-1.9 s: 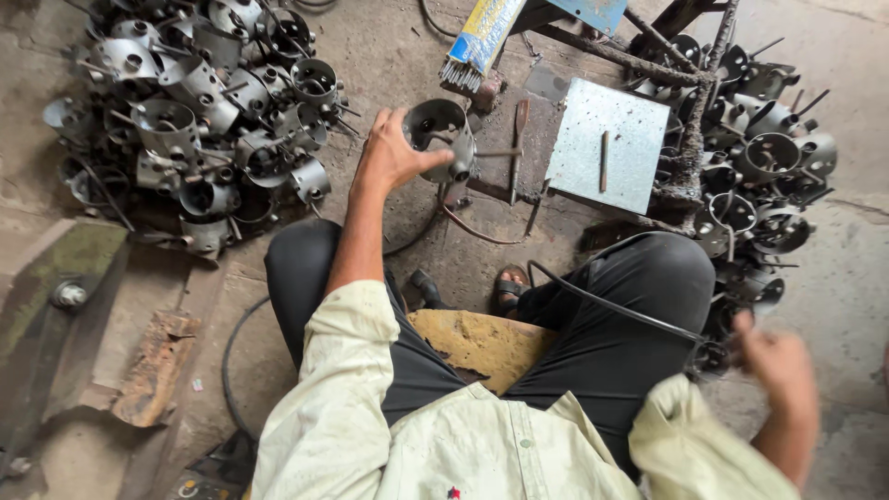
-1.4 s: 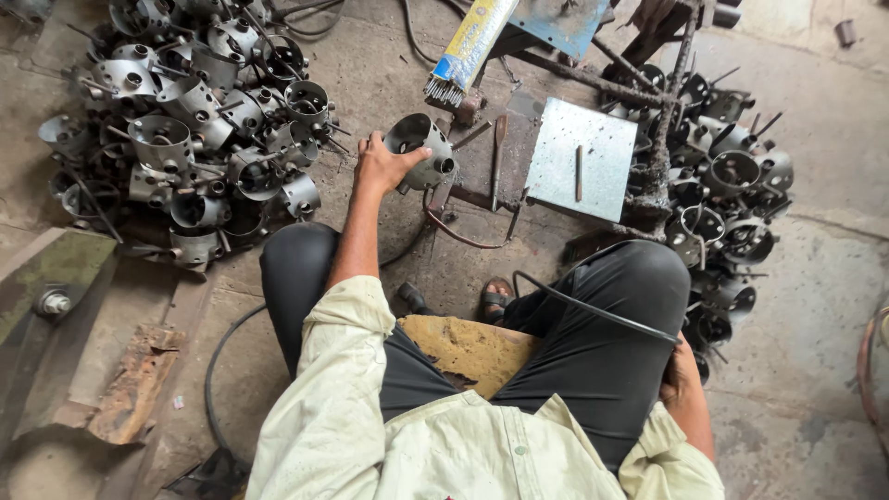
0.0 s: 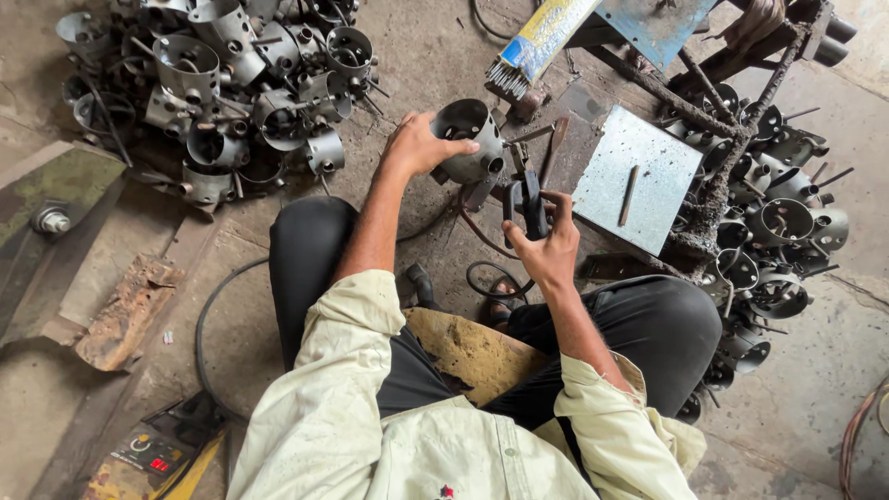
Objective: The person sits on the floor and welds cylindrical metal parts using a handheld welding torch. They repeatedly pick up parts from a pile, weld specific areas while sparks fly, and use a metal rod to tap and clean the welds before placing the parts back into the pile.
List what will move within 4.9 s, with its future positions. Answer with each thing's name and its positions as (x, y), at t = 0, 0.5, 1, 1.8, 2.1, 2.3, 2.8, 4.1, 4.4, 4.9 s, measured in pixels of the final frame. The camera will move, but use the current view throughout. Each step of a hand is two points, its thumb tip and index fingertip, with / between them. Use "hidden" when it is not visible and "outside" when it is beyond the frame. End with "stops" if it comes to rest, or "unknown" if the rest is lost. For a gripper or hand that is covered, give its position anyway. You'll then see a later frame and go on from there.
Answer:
perforated steel cylinder with pins: (468, 140) (468, 140) (464, 145) (464, 139) (463, 136) (463, 137) (460, 133) (469, 133) (472, 137) (521, 160)
black welding electrode holder: (529, 199) (528, 197) (528, 197) (531, 198) (539, 185) (534, 185) (531, 187) (567, 176) (585, 172) (686, 181)
left hand: (473, 152)/(433, 115) (474, 151)/(433, 116) (473, 150)/(460, 120) (468, 148)/(444, 123) (469, 150)/(440, 120) (471, 150)/(434, 115) (470, 147)/(440, 120) (481, 144)/(434, 90) (486, 137)/(445, 89) (495, 104)/(483, 90)
right hand: (508, 224)/(542, 199) (508, 223)/(540, 200) (506, 221)/(539, 195) (507, 219)/(536, 189) (515, 209)/(548, 181) (511, 209)/(544, 177) (509, 208)/(539, 176) (577, 195)/(580, 169) (607, 185)/(590, 163) (698, 191)/(682, 180)

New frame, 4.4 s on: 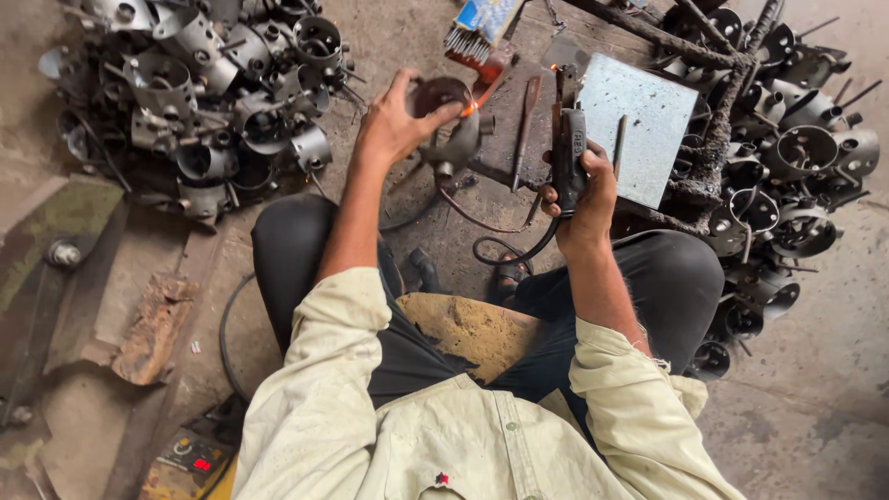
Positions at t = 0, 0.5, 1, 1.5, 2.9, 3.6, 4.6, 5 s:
perforated steel cylinder with pins: (447, 121) (499, 140) (499, 140) (499, 140) (499, 140) (499, 140) (486, 127) (487, 135)
black welding electrode holder: (568, 144) (676, 143) (691, 148) (711, 176) (584, 330) (580, 289) (810, 291) (769, 225)
long welding electrode: hidden hidden hidden (354, 263) (449, 329) (440, 266) (839, 208) (750, 169)
left hand: (462, 120)/(417, 74) (467, 84)/(453, 70) (464, 53)/(456, 43) (311, 308)/(295, 310) (479, 328)/(483, 313) (469, 271)/(499, 255) (442, 111)/(458, 111) (447, 123)/(460, 127)
right hand: (591, 156)/(574, 134) (689, 152)/(674, 141) (682, 150)/(687, 144) (724, 169)/(715, 155) (585, 373)/(558, 303) (565, 316)/(565, 270) (725, 273)/(835, 295) (693, 233)/(802, 235)

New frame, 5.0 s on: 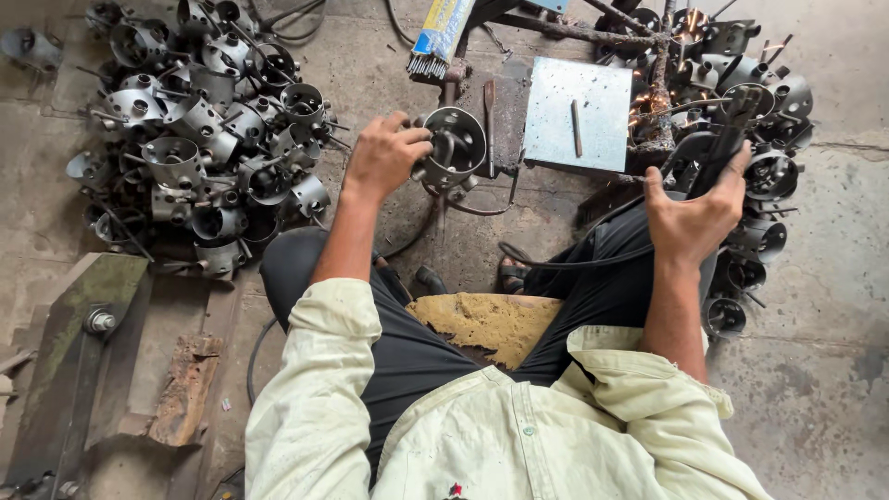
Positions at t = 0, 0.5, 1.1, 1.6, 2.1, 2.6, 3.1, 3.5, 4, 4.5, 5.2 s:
perforated steel cylinder with pins: (450, 146) (410, 125) (405, 119) (416, 126) (404, 127) stops
black welding electrode holder: (720, 150) (762, 152) (718, 134) (757, 163) (741, 139) (746, 141) (747, 140) (721, 179) (551, 259) stops
long welding electrode: (683, 107) (732, 106) (706, 83) (756, 78) (721, 82) (725, 88) (727, 89) (724, 86) (485, 162) (483, 159) (490, 164)
left hand: (414, 144)/(426, 146) (392, 127)/(395, 117) (394, 126)/(392, 116) (395, 132)/(398, 121) (391, 134)/(395, 121) (391, 130)/(397, 121) (389, 130)/(400, 121) (391, 133)/(397, 122) stops
right hand: (657, 179)/(751, 149) (686, 172)/(782, 150) (646, 177)/(743, 138) (685, 158)/(793, 144) (674, 161)/(774, 137) (677, 163)/(773, 140) (679, 161)/(774, 138) (639, 205)/(736, 181) (518, 284)/(564, 226) (521, 288)/(567, 230) (522, 290)/(570, 232)

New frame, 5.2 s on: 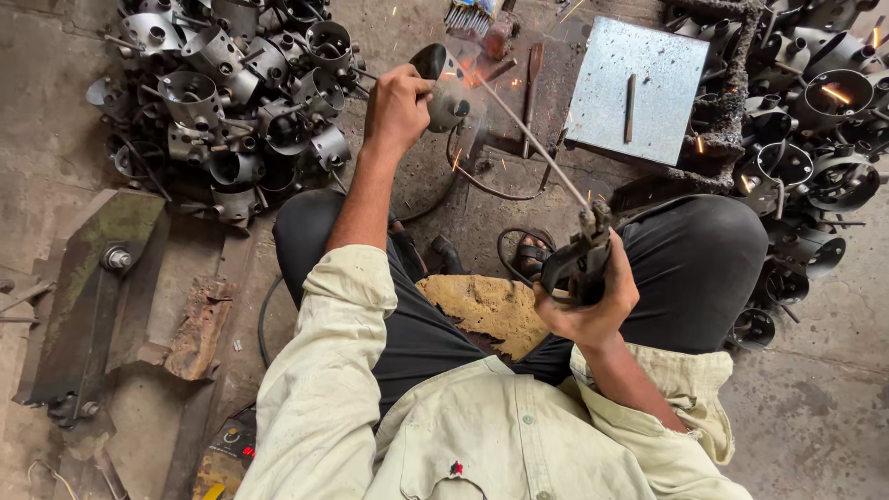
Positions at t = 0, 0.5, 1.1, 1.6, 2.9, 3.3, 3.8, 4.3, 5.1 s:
long welding electrode: (531, 140) (528, 143) (532, 146) (548, 145) (541, 140) (533, 142) (531, 139) (534, 142) (531, 134)

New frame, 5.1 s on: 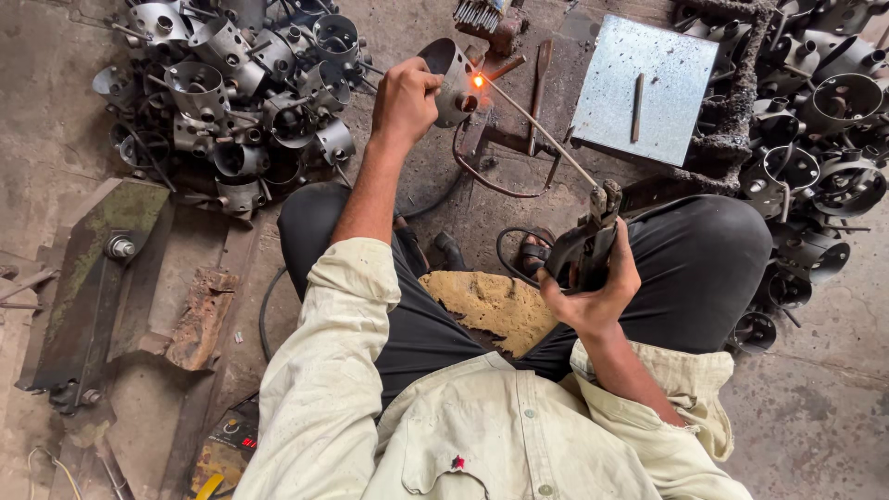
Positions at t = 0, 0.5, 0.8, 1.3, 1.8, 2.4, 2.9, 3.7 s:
black welding electrode holder: (593, 240) (593, 238) (592, 238) (591, 239) (832, 278) (748, 308) (686, 338) (663, 348)
long welding electrode: (539, 129) (543, 134) (542, 134) (543, 135) hidden hidden (708, 231) (641, 255)
left hand: (433, 86)/(440, 80) (431, 89)/(437, 82) (433, 87)/(439, 80) (432, 87)/(435, 78) (446, 90)/(443, 75) (305, 25)/(289, 4) (358, 39)/outside (449, 50)/(445, 14)
right hand: (550, 267)/(614, 212) (544, 268)/(604, 211) (547, 266)/(608, 211) (548, 265)/(607, 213) outside/(881, 249) (793, 323)/(765, 285) (688, 324)/(704, 312) (708, 346)/(664, 355)

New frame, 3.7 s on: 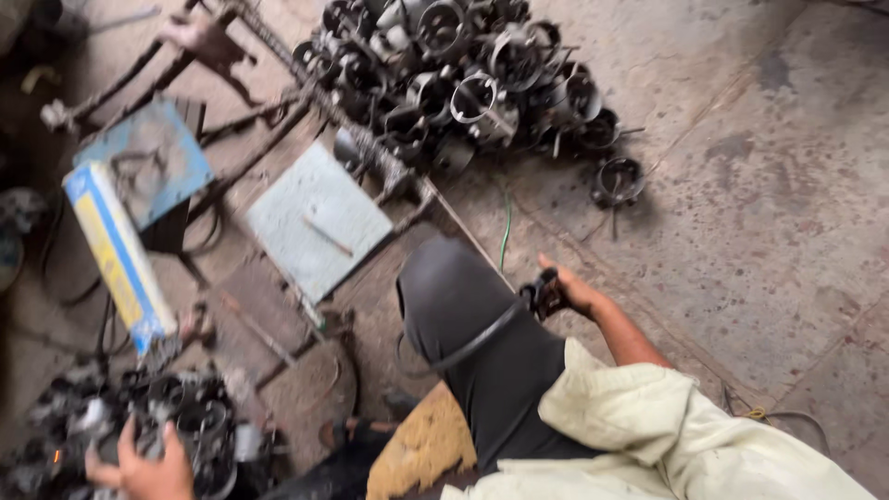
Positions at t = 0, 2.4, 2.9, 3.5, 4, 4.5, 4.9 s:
rusty metal chipping rod: (260, 331) (260, 331) (260, 331) (260, 331) (260, 331) (266, 311) (271, 295)
perforated steel cylinder with pins: (618, 181) (618, 181) (618, 181) (647, 200) (397, 154) (204, 398) (236, 354)
perforated steel cylinder with pins: (596, 131) (572, 140) (539, 212) (569, 241) hidden hidden hidden
right hand: (549, 268)/(543, 305) (548, 159)/(571, 158) (548, 227)/(558, 222) (594, 176)/(589, 194) (386, 178)/(377, 162) (245, 391)/(231, 404) (270, 344)/(262, 352)

